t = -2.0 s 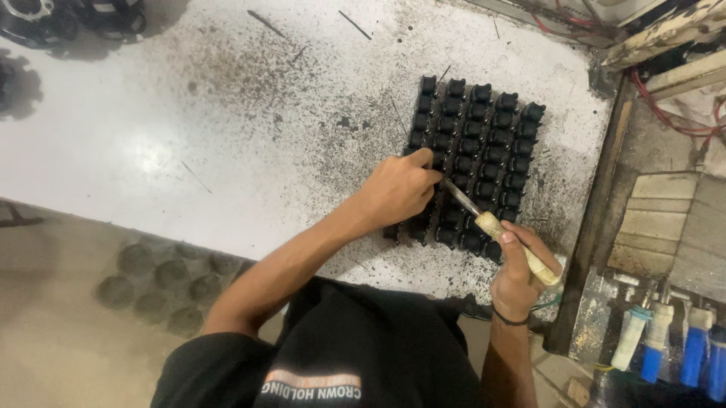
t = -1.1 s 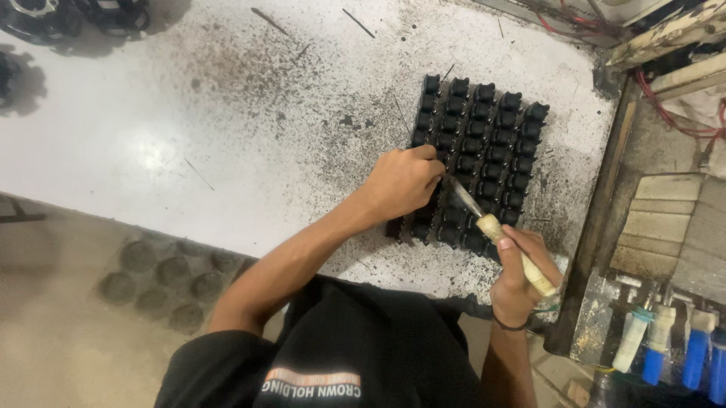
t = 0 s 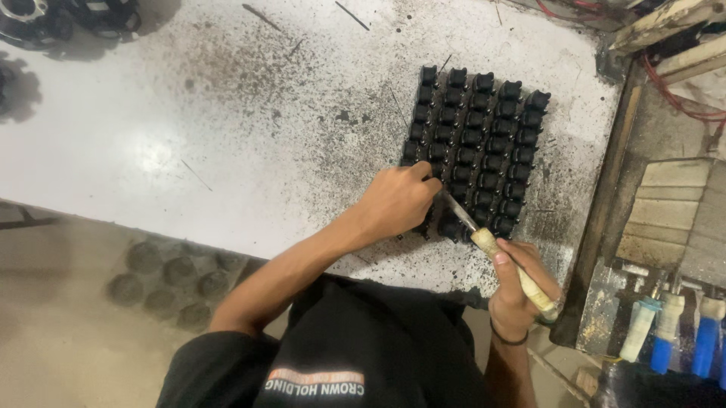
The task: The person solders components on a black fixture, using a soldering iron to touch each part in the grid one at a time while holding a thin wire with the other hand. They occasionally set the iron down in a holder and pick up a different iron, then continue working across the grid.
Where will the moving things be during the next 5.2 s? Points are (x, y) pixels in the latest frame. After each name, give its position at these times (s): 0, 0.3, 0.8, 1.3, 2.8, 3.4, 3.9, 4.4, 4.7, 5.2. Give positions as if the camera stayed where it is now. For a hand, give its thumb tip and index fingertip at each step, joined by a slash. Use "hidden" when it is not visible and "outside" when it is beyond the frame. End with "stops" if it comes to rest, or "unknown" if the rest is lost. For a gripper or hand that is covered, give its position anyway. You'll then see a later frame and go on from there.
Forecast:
soldering iron with cream taped handle: (495, 250) (499, 248) (495, 251) (486, 257) (620, 312) stops
white soldering iron with teal collar: (649, 306) (649, 306) (649, 306) (649, 306) (670, 319) (658, 394) (545, 266) (518, 270) (492, 276) (492, 276)
thin solder wire: hidden hidden hidden hidden (473, 302) (472, 313) (459, 270) (447, 231) (441, 210) (437, 206)
left hand: (427, 194)/(431, 189) (424, 195)/(434, 190) (426, 193)/(432, 188) (428, 190)/(430, 187) (481, 301)/(486, 298) (497, 318)/(507, 319) (520, 285)/(527, 284) (448, 231)/(464, 228) (425, 215)/(435, 209) (427, 210)/(432, 206)
right hand: (500, 255)/(501, 243) (506, 250)/(507, 238) (502, 255)/(504, 244) (488, 259)/(493, 248) (648, 328)/(669, 334) (636, 388)/(665, 399) (476, 328)/(490, 324) (531, 281)/(522, 257) (489, 282)/(494, 263) (486, 278)/(491, 261)

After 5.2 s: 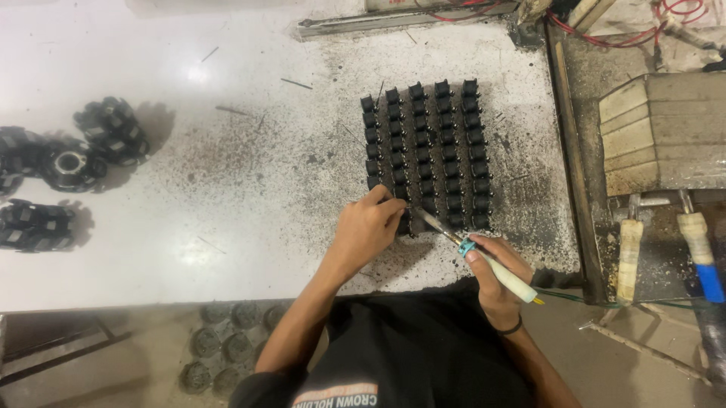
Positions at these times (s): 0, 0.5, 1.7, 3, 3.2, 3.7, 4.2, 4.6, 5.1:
white soldering iron with teal collar: (468, 247) (465, 248) (484, 244) (469, 264) (472, 264) (468, 266) (468, 266) (503, 260) (499, 264)
thin solder wire: (406, 204) hidden hidden (408, 225) hidden hidden hidden hidden (435, 220)
left hand: (399, 210)/(402, 205) (398, 213)/(405, 208) (399, 207)/(400, 204) (392, 235)/(404, 220) (399, 237)/(404, 226) (393, 230)/(402, 223) (390, 232)/(404, 223) (402, 222)/(414, 203) (424, 231)/(429, 221)
right hand: (472, 253)/(473, 236) (470, 253)/(470, 236) (490, 247)/(489, 233) (477, 268)/(473, 252) (479, 270)/(476, 254) (480, 269)/(476, 252) (478, 267)/(475, 253) (516, 268)/(512, 251) (506, 267)/(503, 253)

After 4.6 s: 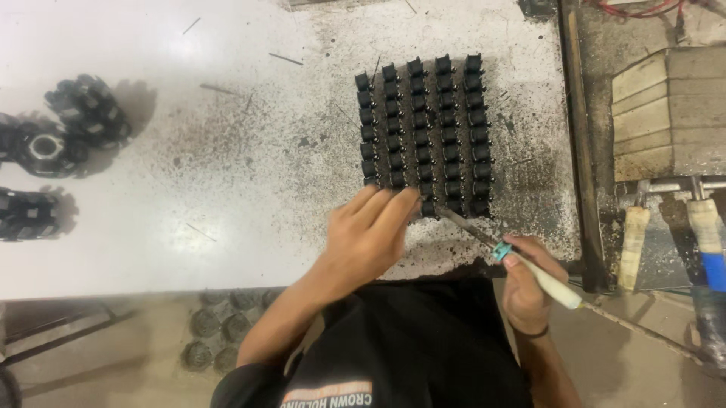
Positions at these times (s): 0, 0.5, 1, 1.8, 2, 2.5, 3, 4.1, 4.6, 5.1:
white soldering iron with teal collar: (503, 250) (497, 256) (494, 256) (495, 255) (491, 256) (502, 237) (495, 232) (500, 231) (495, 230) (501, 231)
thin solder wire: hidden (432, 208) (435, 206) hidden hidden hidden hidden hidden (434, 187) (435, 187)
left hand: (397, 212)/(410, 193) (421, 219)/(427, 209) (419, 219)/(430, 207) (420, 219)/(427, 208) (425, 214)/(429, 206) (413, 188)/(427, 171) (420, 196)/(429, 188) (417, 194)/(424, 188) (424, 192)/(426, 188) (423, 193)/(425, 189)
right hand: (516, 257)/(512, 240) (505, 257)/(503, 242) (501, 259)/(498, 243) (503, 260)/(502, 242) (501, 263)/(501, 245) (510, 242)/(509, 223) (504, 235)/(502, 218) stops

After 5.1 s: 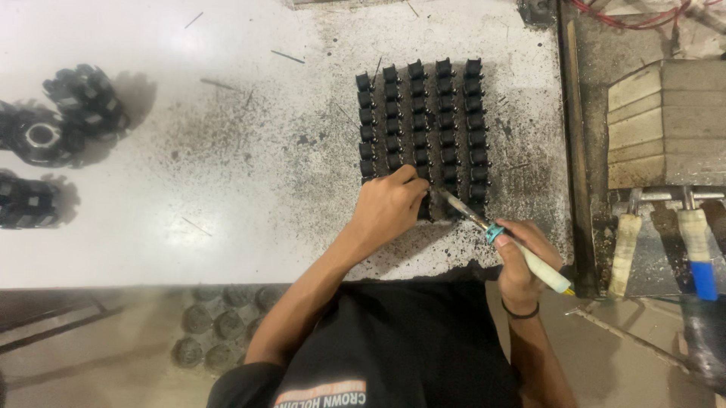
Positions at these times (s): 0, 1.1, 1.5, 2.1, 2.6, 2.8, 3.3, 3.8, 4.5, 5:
white soldering iron with teal collar: (496, 233) (488, 213) (490, 213) (493, 212) (500, 195) (495, 192) (489, 190) (492, 190) (489, 190) (494, 177)
thin solder wire: (432, 188) hidden hidden hidden hidden (439, 110) (432, 153) hidden hidden hidden
left hand: (420, 193)/(422, 190) (418, 177)/(423, 171) (416, 182)/(422, 175) (416, 178)/(423, 172) (417, 180)/(429, 172) (413, 131)/(426, 113) (416, 159)/(422, 157) (419, 162)/(419, 161) (421, 155)/(419, 153) (411, 116)/(427, 101)
right hand: (500, 236)/(500, 219) (496, 217)/(495, 201) (498, 215)/(498, 200) (501, 215)/(499, 200) (510, 199)/(509, 184) (503, 197)/(501, 182) (497, 194)/(495, 179) (500, 196)/(495, 181) (502, 194)/(499, 178) (501, 181)/(498, 168)

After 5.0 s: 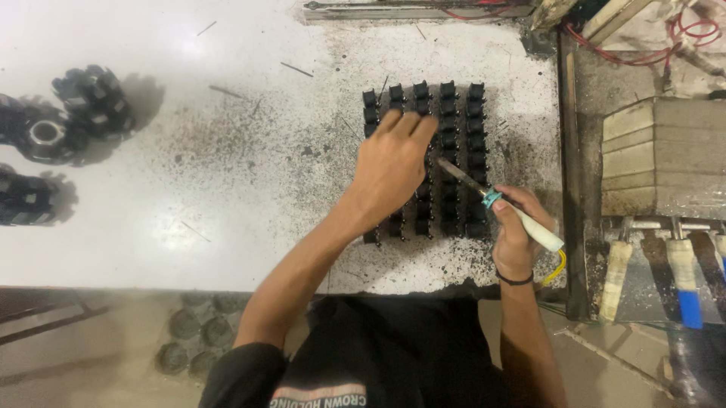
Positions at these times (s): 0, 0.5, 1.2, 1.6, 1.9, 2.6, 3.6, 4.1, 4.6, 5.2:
white soldering iron with teal collar: (492, 198) (486, 193) (489, 193) (485, 191) (485, 193) (493, 178) (483, 173) (487, 173) (500, 170) (488, 154)
thin solder wire: hidden hidden hidden hidden hidden (449, 58) hidden hidden hidden (428, 117)
left hand: (416, 136)/(432, 123) (418, 154)/(425, 152) (417, 161)/(420, 161) (419, 155)/(419, 156) (420, 156)/(418, 158) (415, 92)/(425, 74) (420, 144)/(421, 144) (418, 141)/(421, 139) (421, 137)/(422, 135) (407, 125)/(423, 114)
right hand: (500, 203)/(497, 190) (491, 196)/(491, 183) (496, 195)/(495, 182) (490, 194)/(491, 181) (493, 195)/(494, 181) (499, 180)/(501, 169) (489, 174)/(490, 162) (490, 176)/(491, 162) (510, 171)/(510, 155) (493, 157)/(498, 145)

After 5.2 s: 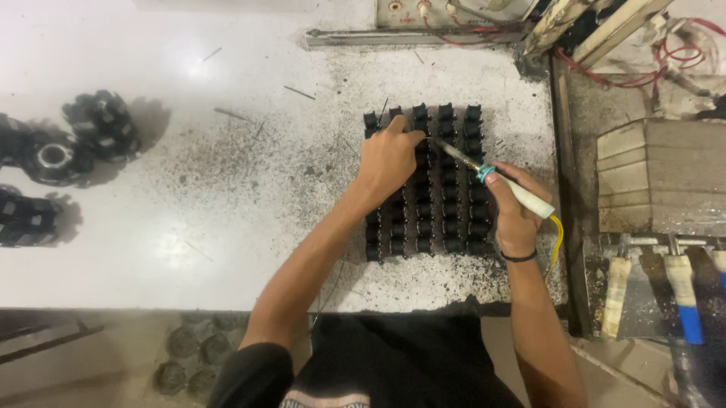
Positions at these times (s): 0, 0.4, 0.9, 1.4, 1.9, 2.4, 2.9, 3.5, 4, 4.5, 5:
white soldering iron with teal collar: (487, 173) (484, 173) (488, 173) (484, 173) (497, 150) (484, 151) (484, 153) (486, 152) (505, 136) (486, 133) (482, 135)
thin solder wire: (428, 138) hidden hidden hidden hidden (425, 126) hidden hidden hidden (426, 105) hidden
left hand: (407, 145)/(423, 135) (418, 140)/(424, 139) (419, 146)/(420, 145) (420, 145)/(421, 141) (446, 85)/(451, 87) (411, 129)/(420, 127) (415, 128)/(417, 128) (418, 127)/(420, 126) (443, 106)/(445, 105) (414, 114)/(421, 112) (414, 112)/(418, 112)
right hand: (492, 176)/(496, 165) (489, 176)/(493, 164) (495, 175)/(496, 165) (490, 176)/(493, 165) (505, 156)/(508, 145) (489, 155)/(491, 144) (490, 154)/(491, 143) (491, 155)/(492, 144) (510, 138)/(512, 126) (491, 138)/(492, 128) (487, 137)/(487, 125)

